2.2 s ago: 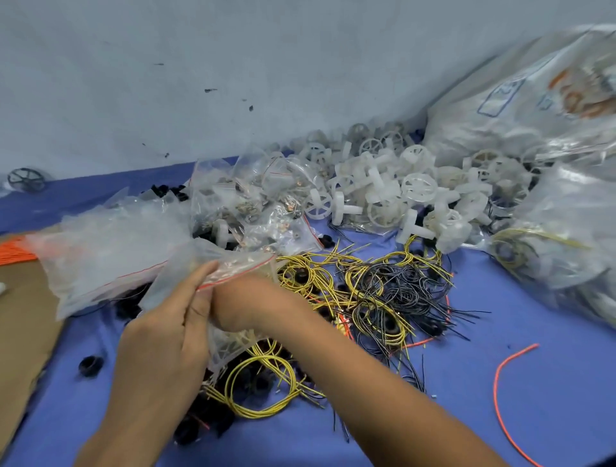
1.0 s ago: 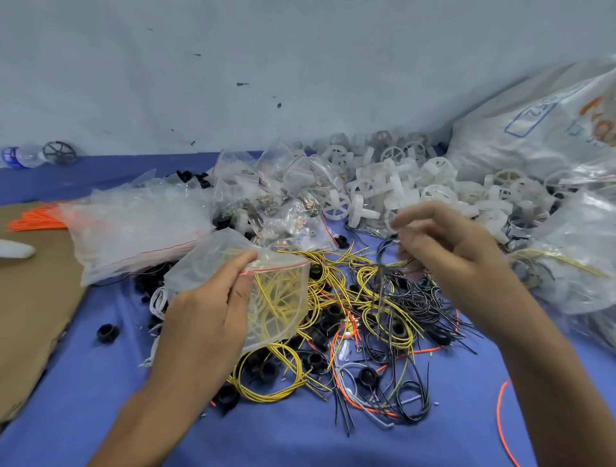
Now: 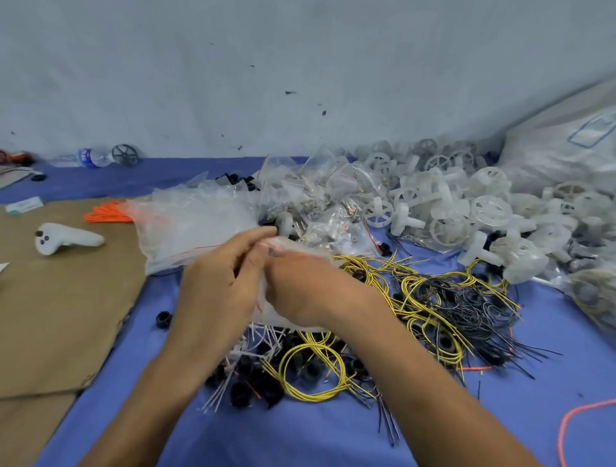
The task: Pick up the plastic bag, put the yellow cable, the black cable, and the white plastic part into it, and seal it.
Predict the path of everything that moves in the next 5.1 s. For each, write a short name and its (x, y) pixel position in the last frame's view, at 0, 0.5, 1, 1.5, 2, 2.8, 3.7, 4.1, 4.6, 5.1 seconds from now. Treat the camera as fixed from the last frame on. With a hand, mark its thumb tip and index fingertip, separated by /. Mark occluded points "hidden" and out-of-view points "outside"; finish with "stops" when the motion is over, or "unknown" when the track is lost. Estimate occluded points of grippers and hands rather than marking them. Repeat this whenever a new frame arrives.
clear zip bag with red seal: (274, 284) (218, 228) (203, 246) (245, 250) (286, 283) (261, 289) (278, 285) (250, 295) (265, 294) (298, 304)
coiled yellow cable: hidden hidden hidden (242, 269) hidden hidden (279, 292) (286, 295) (294, 300) (302, 304)
coiled white cable: hidden (250, 300) (269, 296) (350, 276) (299, 297) hidden (292, 302) (293, 304) (293, 307) (293, 311)
left hand: (264, 245)/(279, 230) (181, 159)/(197, 154) (159, 175)/(179, 171) (211, 190)/(228, 181) (278, 241)/(287, 225) (295, 267)/(313, 248) (259, 241)/(271, 225) (297, 277)/(309, 260) (284, 277)/(301, 258) (278, 258)/(289, 240)
right hand: (271, 282)/(261, 273) (254, 325)/(248, 327) (277, 278)/(271, 294) (364, 260)/(332, 261) (314, 302)/(302, 287) (309, 312)/(302, 302) (325, 329)/(319, 313) (301, 310)/(290, 327) unknown

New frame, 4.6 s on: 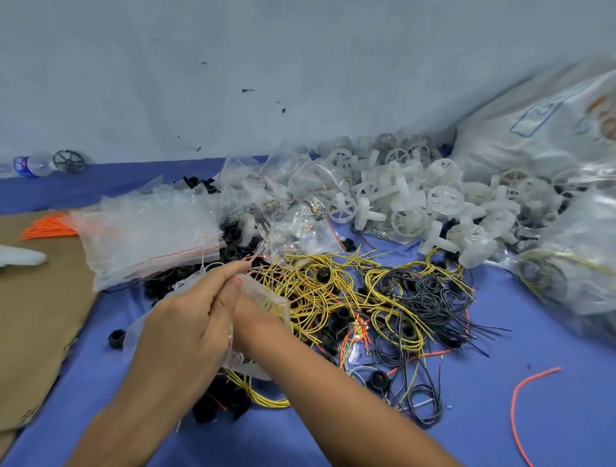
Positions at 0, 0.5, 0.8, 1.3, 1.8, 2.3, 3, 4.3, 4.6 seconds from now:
clear zip bag with red seal: (217, 303) (252, 310) (253, 313) (212, 304) (211, 343) (216, 349) (212, 346) (178, 288) (204, 292)
coiled yellow cable: (247, 306) (256, 310) (255, 313) (224, 325) (195, 336) (206, 341) (201, 331) hidden hidden
coiled white cable: (247, 314) (247, 318) (244, 323) (219, 337) (196, 351) (203, 360) (198, 354) hidden hidden
black plastic cap: hidden (340, 320) (339, 322) (304, 326) (261, 332) (206, 339) (200, 335) hidden hidden
white plastic wheel part: hidden hidden hidden hidden hidden hidden (357, 219) hidden (186, 279)
left hand: (235, 283)/(254, 262) (226, 265)/(240, 245) (228, 272)/(241, 249) (244, 280)/(259, 260) (297, 383)/(311, 348) (278, 383)/(293, 357) (279, 375)/(287, 354) (251, 264)/(259, 236) (255, 282)/(260, 254)

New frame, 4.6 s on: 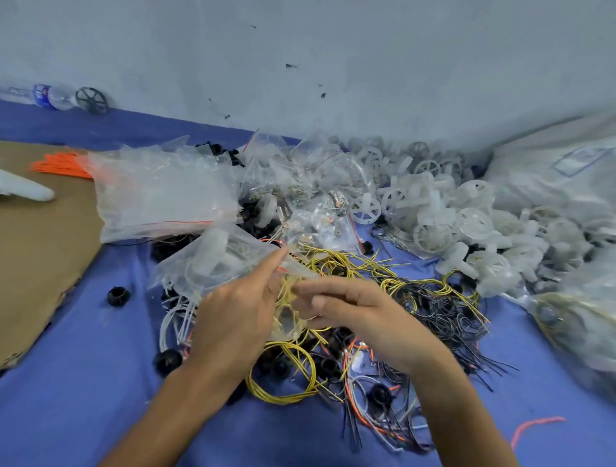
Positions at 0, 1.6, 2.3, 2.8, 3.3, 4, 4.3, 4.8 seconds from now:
clear zip bag with red seal: (226, 270) (216, 264) (221, 276) (219, 271) (220, 271) (207, 269) (214, 275) (240, 303)
coiled yellow cable: hidden hidden (203, 272) hidden hidden hidden hidden (245, 301)
white plastic wheel part: (210, 252) (198, 248) (195, 245) (197, 249) (198, 254) (194, 254) (187, 269) (211, 282)
small packet of metal parts: (322, 226) (322, 226) (311, 221) (363, 278) (278, 308) (267, 304) (263, 303) (256, 300)
left hand: (282, 270)/(290, 242) (270, 272)/(282, 240) (263, 283)/(270, 247) (274, 274)/(283, 248) (257, 311)/(276, 273) (266, 294)/(287, 258) (276, 324)/(282, 269) (236, 370)/(240, 336)
right hand: (314, 301)/(293, 289) (252, 295)/(245, 309) (321, 227)/(329, 235) (355, 244)/(352, 254) (248, 279)/(234, 285) (255, 267)/(234, 266) unknown

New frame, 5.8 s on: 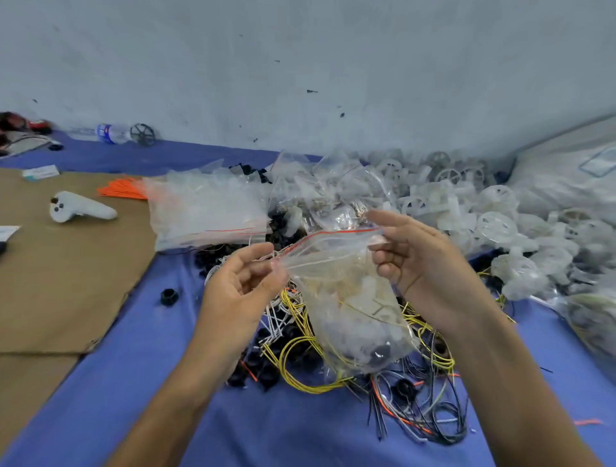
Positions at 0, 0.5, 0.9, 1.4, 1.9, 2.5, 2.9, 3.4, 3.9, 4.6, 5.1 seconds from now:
clear zip bag with red seal: (348, 303) (358, 286) (357, 293) (356, 308) (360, 316) (355, 322) (347, 323) (330, 303) (337, 323) (347, 323) (350, 326)
coiled yellow cable: (356, 323) (367, 311) (364, 315) (363, 321) (367, 328) (361, 332) (355, 336) (336, 325) (332, 346) (343, 345) (348, 349)
black plastic cap: (378, 356) (382, 348) hidden hidden hidden hidden hidden (340, 368) hidden hidden hidden
white plastic wheel part: (351, 327) (362, 315) (357, 320) (356, 326) (357, 333) (354, 343) (345, 341) (341, 329) (340, 335) (351, 333) (355, 336)
small packet of metal parts: (342, 289) (353, 277) (353, 279) hidden hidden hidden hidden (319, 287) hidden hidden hidden
left hand: (288, 274)/(278, 248) (303, 240)/(301, 234) (310, 243)/(313, 247) (315, 253)/(318, 252) (325, 265)/(327, 258) (327, 270)/(327, 262) (320, 274)/(319, 267) (273, 252)/(276, 243) (386, 252)/(374, 240) (376, 256)/(374, 252) (380, 257)/(371, 259)
right hand: (381, 235)/(363, 216) (417, 226)/(401, 203) (368, 225)/(367, 197) (323, 253)/(328, 255) (337, 260)/(345, 260) (340, 276)/(345, 274) (334, 278)/(340, 275) (418, 247)/(415, 250) (383, 263)/(382, 263) (392, 258)/(387, 255) (387, 254)/(383, 259)

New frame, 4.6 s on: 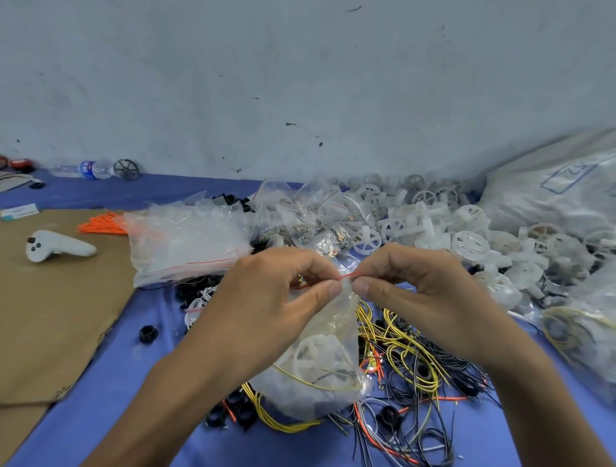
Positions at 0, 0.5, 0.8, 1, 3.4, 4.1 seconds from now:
clear zip bag with red seal: (316, 354) (319, 357) (324, 351) (331, 348) hidden hidden
coiled yellow cable: (313, 377) (317, 381) (321, 377) (325, 379) hidden hidden
white plastic wheel part: (321, 364) (323, 367) (328, 366) (337, 364) hidden hidden
left hand: (342, 285)/(340, 281) (345, 287)/(338, 288) (331, 287)/(327, 286) (322, 293)/(316, 294) unknown
right hand: (357, 286)/(352, 284) (350, 283)/(347, 288) (368, 280)/(371, 290) (369, 282)/(374, 292) unknown

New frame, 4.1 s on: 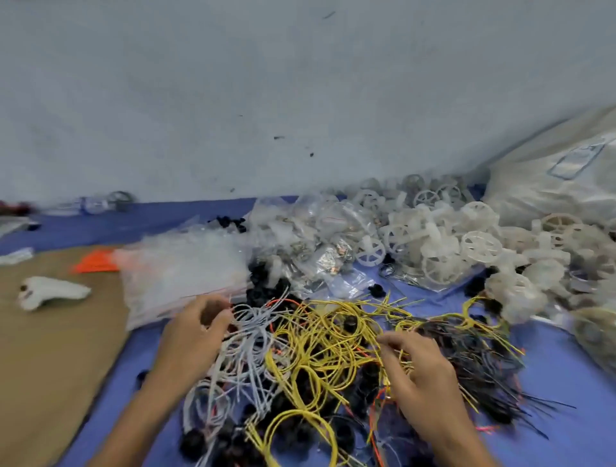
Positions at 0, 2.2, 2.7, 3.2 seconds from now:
clear zip bag with red seal: (183, 274) (309, 402) (303, 381) (296, 355)
right hand: (380, 356)/(373, 347) (237, 381)/(250, 326) unknown

